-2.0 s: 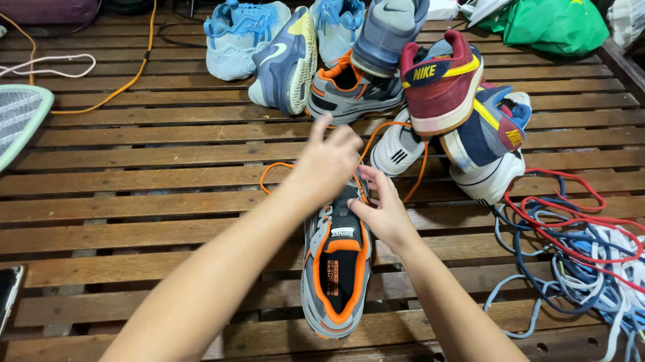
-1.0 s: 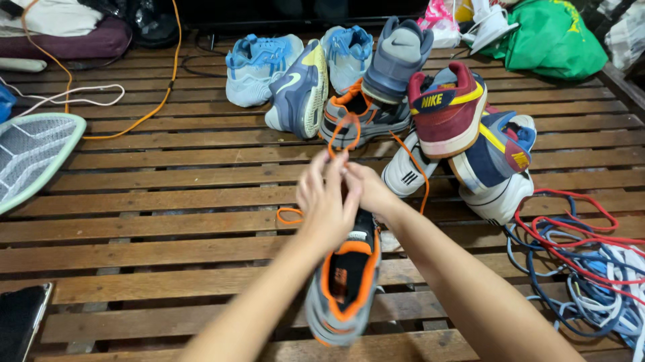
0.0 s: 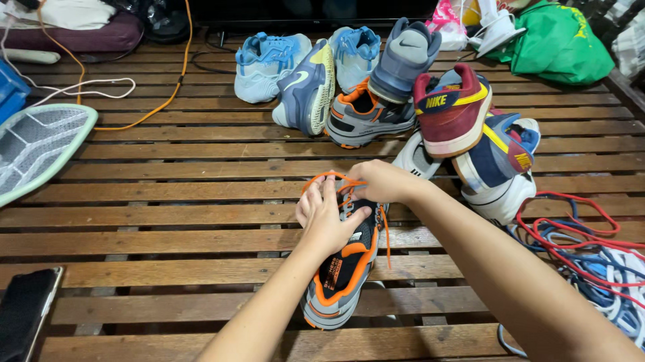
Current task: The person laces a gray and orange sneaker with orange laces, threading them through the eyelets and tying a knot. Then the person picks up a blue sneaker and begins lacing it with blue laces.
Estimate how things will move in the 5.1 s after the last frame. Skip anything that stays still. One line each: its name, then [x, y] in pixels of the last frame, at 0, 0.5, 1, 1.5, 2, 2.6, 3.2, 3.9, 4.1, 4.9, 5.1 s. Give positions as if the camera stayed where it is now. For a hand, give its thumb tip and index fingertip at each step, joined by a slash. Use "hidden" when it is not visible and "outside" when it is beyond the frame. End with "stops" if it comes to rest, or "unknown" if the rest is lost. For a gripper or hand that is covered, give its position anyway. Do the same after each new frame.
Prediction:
gray and orange sneaker: [346, 251] [348, 247] [342, 247] [342, 246] [344, 244] [345, 244] [344, 245] [341, 248] [345, 248] [362, 242] [357, 243]
orange shoelace: [348, 183] [365, 136] [361, 176] [362, 171] [387, 172] [373, 163] [391, 189] [381, 188] [417, 195] [620, 222] [574, 229]
left hand: [368, 213]/[328, 174] [368, 219]/[330, 178] [341, 188]/[341, 189] [347, 194]/[347, 200] [378, 197]/[371, 193] [372, 128]/[362, 119] [376, 203]/[375, 194] [376, 173]/[372, 169] [412, 199]/[415, 193] [401, 214]/[401, 202] [362, 247]/[363, 201]
right hand: [355, 199]/[345, 188] [383, 120]/[382, 109] [354, 192]/[349, 182] [364, 167]/[362, 160] [384, 167]/[387, 165] [367, 209]/[383, 190] [384, 205]/[382, 204] [382, 204]/[380, 197] [397, 197]/[398, 175] [508, 200]/[522, 178] [430, 222]/[434, 197]

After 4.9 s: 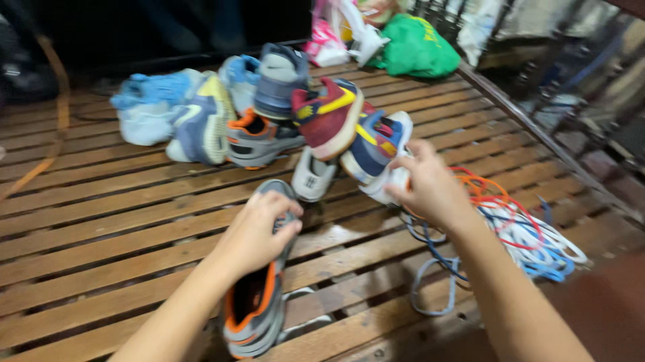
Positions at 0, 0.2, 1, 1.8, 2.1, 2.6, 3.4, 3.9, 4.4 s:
gray and orange sneaker: [262, 266] [259, 269] [140, 99] [112, 128] stops
gray and orange sneaker: [262, 141] [262, 141] [249, 137] [242, 196] [253, 255] [252, 276] stops
orange shoelace: [479, 191] [452, 205] stops
orange shoelace: hidden hidden hidden [239, 163] [239, 163] [255, 244] [263, 237] [251, 235] [255, 243]
left hand: [296, 229]/[295, 216] [267, 271]/[259, 224] [132, 97]/[106, 82] [198, 177]/[195, 166] [224, 240]/[228, 224] [243, 250]/[236, 247] [251, 236]/[247, 238] [162, 218]/[171, 216] [231, 257]/[228, 251]
right hand: [386, 193]/[392, 172] [325, 230]/[324, 205] [229, 167]/[245, 131] [258, 190]/[273, 199] [243, 315]/[272, 307] [267, 254]/[264, 244] [259, 251]/[258, 244] [344, 205]/[343, 191] [276, 256]/[273, 240]

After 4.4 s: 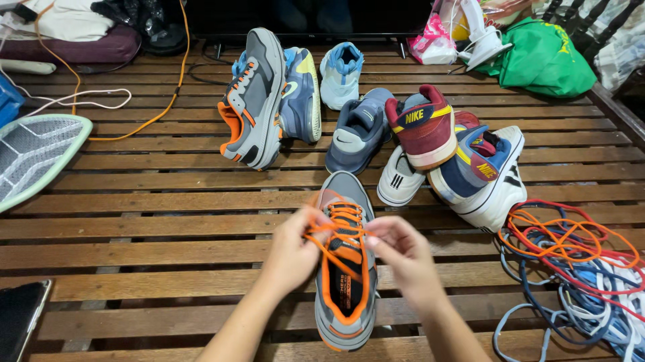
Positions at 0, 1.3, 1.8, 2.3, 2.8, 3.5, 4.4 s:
gray and orange sneaker: [345, 261] [352, 267] [346, 264] [346, 264] [342, 262] [342, 260] [365, 256]
orange shoelace: [343, 226] [361, 235] [341, 229] [349, 227] [342, 223] [340, 223] [352, 220]
left hand: [324, 234]/[323, 228] [363, 258]/[360, 251] [308, 222]/[308, 217] [346, 245]/[345, 245] [334, 238]/[333, 215] [370, 269]/[382, 250] [287, 216]/[284, 218]
right hand: [367, 243]/[366, 227] [371, 264]/[380, 254] [373, 257]/[378, 257] [373, 254]/[376, 256] [371, 255]/[373, 256] [375, 253]/[373, 253] [409, 241]/[405, 241]

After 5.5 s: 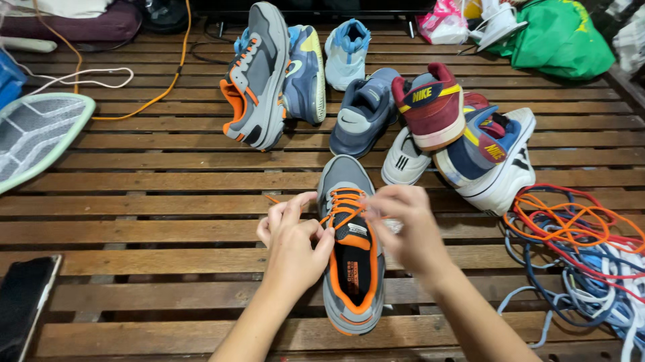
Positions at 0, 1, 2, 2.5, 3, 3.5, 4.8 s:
orange shoelace: [346, 205] [361, 210] [371, 223] [375, 222] [374, 222] [348, 202] [354, 206]
left hand: [331, 235]/[320, 246] [350, 223]/[344, 219] [359, 215]/[362, 214] [362, 215]/[365, 217] [364, 217]/[368, 212] [326, 167]/[335, 150] [346, 213]/[344, 210]
right hand: [369, 220]/[367, 208] [391, 214]/[401, 196] [371, 228]/[377, 224] [371, 229]/[378, 225] [370, 229]/[377, 224] [368, 230]/[375, 224] [355, 230]/[356, 210]

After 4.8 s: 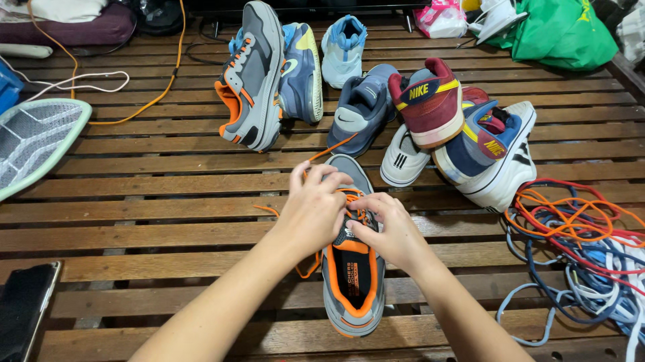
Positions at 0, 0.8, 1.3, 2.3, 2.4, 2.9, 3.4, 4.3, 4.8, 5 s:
orange shoelace: [350, 204] [351, 205] [342, 201] [336, 199] [339, 200] [318, 205] [333, 203] [337, 203] [332, 209] [342, 202]
left hand: [341, 211]/[340, 208] [339, 207]/[338, 205] [338, 220]/[334, 216] [288, 163]/[286, 157] [320, 190]/[322, 173] [230, 139]/[238, 141] [333, 226]/[311, 228] [333, 235]/[322, 239] stops
right hand: [351, 228]/[352, 208] [351, 229]/[364, 199] [349, 232]/[363, 207] [349, 229]/[364, 209] [348, 228]/[363, 208] [347, 229]/[365, 208] [338, 217]/[333, 209] [350, 195]/[352, 190] [341, 213]/[338, 208] [360, 189]/[357, 187]

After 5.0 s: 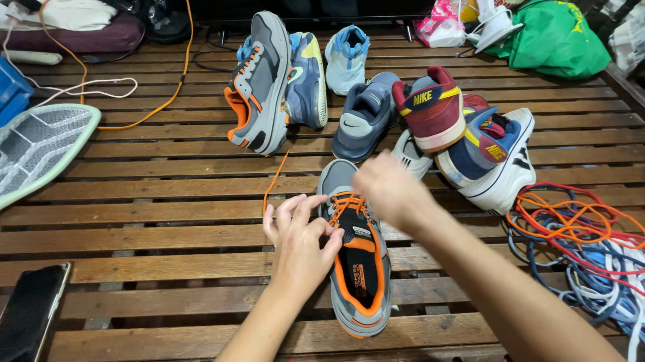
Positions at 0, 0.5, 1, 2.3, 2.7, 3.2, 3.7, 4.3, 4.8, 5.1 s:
orange shoelace: [348, 205] [344, 204] [354, 203] [363, 202] [363, 206] [329, 199] [357, 214] [357, 213] [356, 214] [338, 203]
left hand: [340, 235]/[329, 241] [341, 234]/[330, 241] [341, 235]/[329, 241] [356, 199]/[352, 196] [356, 217]/[358, 216] [255, 117]/[279, 151] [350, 210]/[359, 210] [344, 199]/[353, 201] [348, 208]/[352, 208] [322, 161]/[328, 150]
right hand: [365, 193]/[363, 191] [348, 201]/[343, 189] [402, 164]/[403, 148] [358, 227]/[375, 206] [355, 225]/[371, 202] [356, 235]/[371, 207] [355, 234]/[368, 218] [366, 229]/[367, 226] stops

